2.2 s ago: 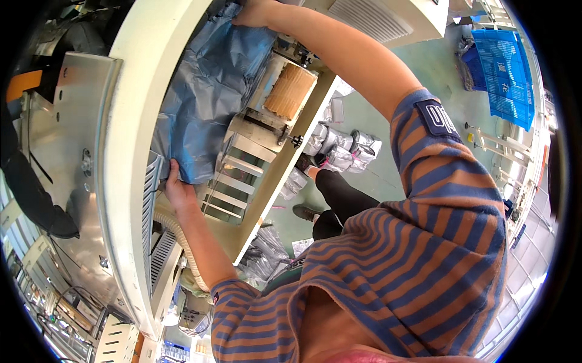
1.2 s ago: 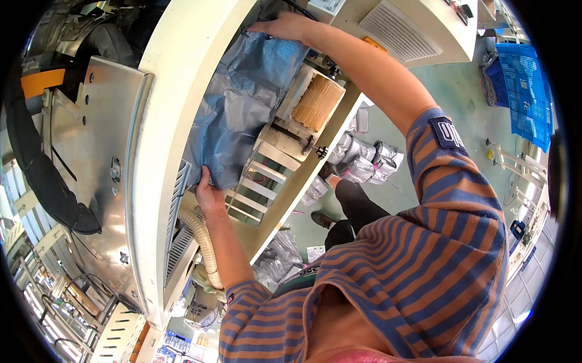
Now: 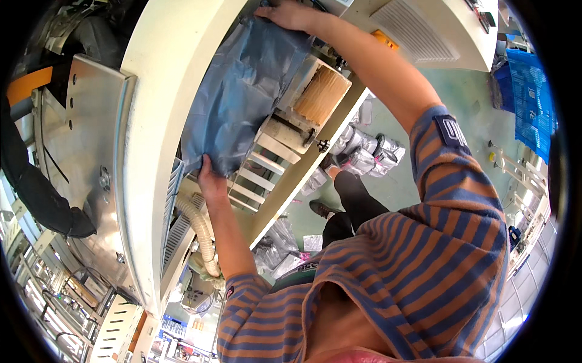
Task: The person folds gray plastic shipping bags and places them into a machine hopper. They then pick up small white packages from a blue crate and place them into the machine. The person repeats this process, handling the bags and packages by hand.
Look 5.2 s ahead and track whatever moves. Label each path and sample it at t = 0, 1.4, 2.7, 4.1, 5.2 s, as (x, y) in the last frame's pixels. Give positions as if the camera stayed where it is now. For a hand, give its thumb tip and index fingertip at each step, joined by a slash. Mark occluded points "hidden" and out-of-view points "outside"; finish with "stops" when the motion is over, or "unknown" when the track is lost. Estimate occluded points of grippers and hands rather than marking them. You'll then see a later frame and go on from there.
stack of gray plastic shipping bags: (238, 95) (243, 97) (225, 81) stops
stack of gray plastic shipping bags: hidden hidden (282, 284) (277, 287) (258, 323)
pink plastic tie string: hidden hidden hidden (286, 280) (242, 315)
left hand: (205, 154)/(205, 147) (218, 144)/(219, 141) (313, 253)/(312, 253) (288, 282)/(289, 281) (246, 317)/(249, 303)
right hand: (247, 10)/(257, 5) (283, 33)/(291, 30) (244, 214)/(239, 206) (293, 282)/(292, 281) (250, 322)/(250, 316)

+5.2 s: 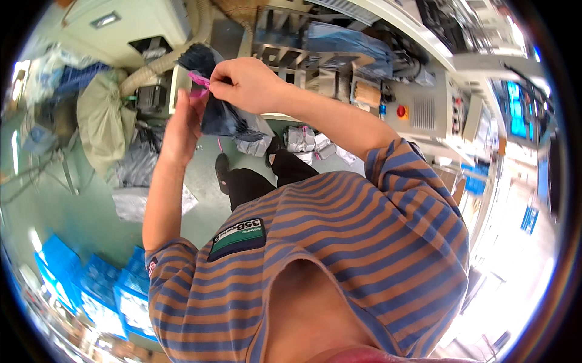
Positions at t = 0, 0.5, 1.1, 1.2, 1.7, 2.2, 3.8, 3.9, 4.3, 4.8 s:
stack of gray plastic shipping bags: (216, 104) (244, 66) (258, 135) (271, 130) (291, 112) (298, 102) (290, 117) (295, 116) (263, 119) (266, 114)
pink plastic tie string: (200, 83) (251, 39) (248, 78) (254, 71) (299, 77) (270, 107) (279, 84) (282, 83) (331, 121) hidden
left hand: (187, 95)/(205, 94) (251, 91)/(232, 63) (241, 102)/(237, 76) (259, 92)/(252, 73) (296, 83)/(292, 72) (265, 115)/(260, 101) (265, 121)/(254, 113) (266, 120)/(256, 111) (246, 115)/(239, 101) (244, 84)/(247, 66)
right hand: (215, 90)/(219, 89) (267, 44)/(260, 49) (248, 87)/(245, 69) (263, 82)/(259, 65) (308, 94)/(311, 84) (277, 109)/(271, 109) (272, 111)/(271, 112) (280, 112)/(277, 112) (342, 154)/(342, 146) (279, 94)/(279, 72)

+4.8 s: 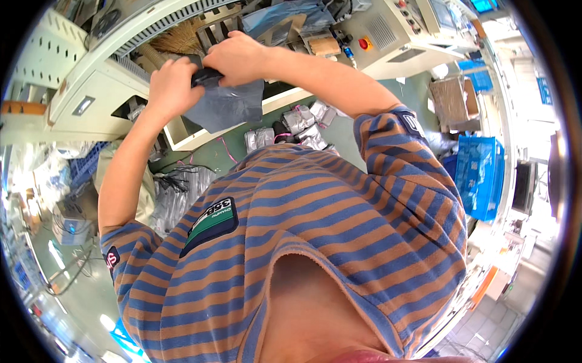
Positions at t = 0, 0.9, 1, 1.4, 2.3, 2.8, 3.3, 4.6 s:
stack of gray plastic shipping bags: (223, 100) (226, 14) (205, 21) (217, 20) outside (265, 34) (274, 24) (291, 19)
left hand: (195, 89)/(191, 77) (198, 66)/(206, 51) (199, 68)/(210, 47) (204, 66)/(204, 51) (270, 29)/(262, 28) (216, 55)/(212, 56) (223, 33)/(221, 36) (246, 24)/(241, 25)

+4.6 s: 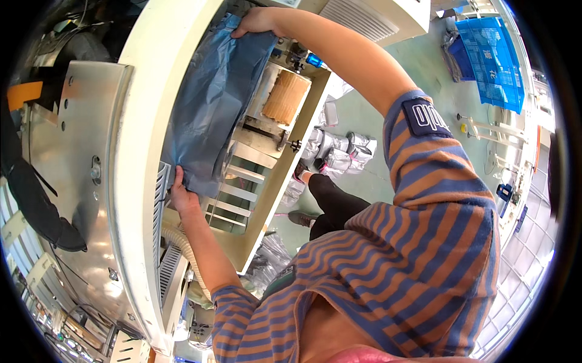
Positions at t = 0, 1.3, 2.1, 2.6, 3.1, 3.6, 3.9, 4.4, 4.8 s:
right hand: (230, 34)/(237, 29) (241, 28)/(250, 24) (216, 30)/(236, 24) (222, 33)/(231, 26) (227, 25)/(231, 22) (222, 23)/(225, 15) (228, 22)/(236, 20) (223, 18)/(226, 12) (215, 20)/(217, 14)

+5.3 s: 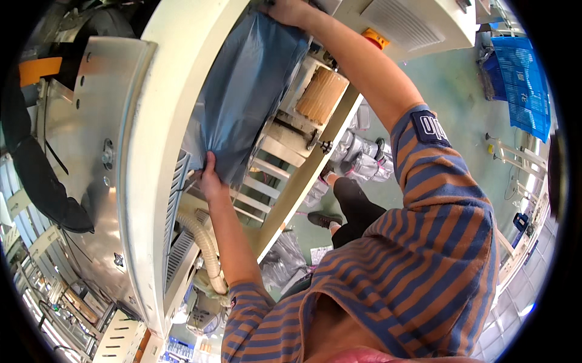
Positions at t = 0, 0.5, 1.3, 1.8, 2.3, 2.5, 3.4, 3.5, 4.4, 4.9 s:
stack of gray plastic shipping bags: (244, 95) (241, 94) (241, 95) (240, 94) (243, 93) (244, 92) (244, 94) (242, 93) (231, 120) (242, 91)
left hand: (209, 154)/(201, 150) (207, 161)/(199, 156) (208, 161)/(200, 156) (207, 160)/(201, 155) (206, 162)/(202, 157) (206, 163)/(199, 159) (207, 159)/(203, 156) (206, 159)/(209, 153) (213, 164)/(196, 166) (245, 148)/(221, 125)
right hand: (251, 6)/outside (242, 15)/(241, 3) (242, 16)/(243, 7) (244, 15)/(244, 7) (246, 17)/(248, 5) (242, 17)/(245, 9) (272, 28)/(273, 23) (276, 33)/(275, 23) (257, 98)/(236, 80) (262, 90)/(243, 75)

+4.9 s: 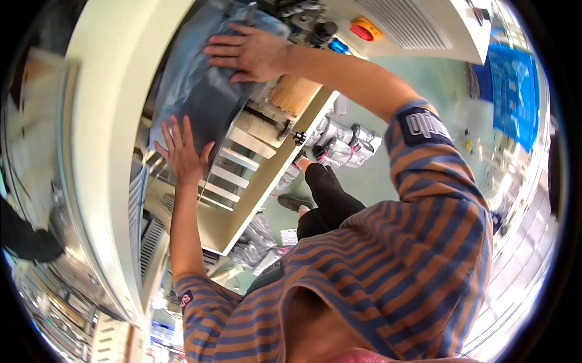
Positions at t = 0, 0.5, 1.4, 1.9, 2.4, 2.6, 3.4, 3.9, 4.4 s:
stack of gray plastic shipping bags: (207, 86) (222, 59) (213, 95) (213, 95) (213, 95) (213, 95) hidden hidden hidden
left hand: (213, 141)/(186, 116) (200, 117)/(182, 93) (245, 241)/(224, 232) (327, 229)/(315, 214) (395, 233)/(384, 226) (376, 231)/(361, 229) (483, 116)/(478, 99) (520, 65)/(524, 58) unknown
right hand: (232, 78)/(211, 60) (275, 104)/(274, 80) (347, 216)/(348, 212) (391, 224)/(387, 224) (442, 178)/(441, 183) (459, 170)/(457, 174) (487, 154)/(483, 153) (526, 125)/(524, 124) (522, 61)/(518, 64)

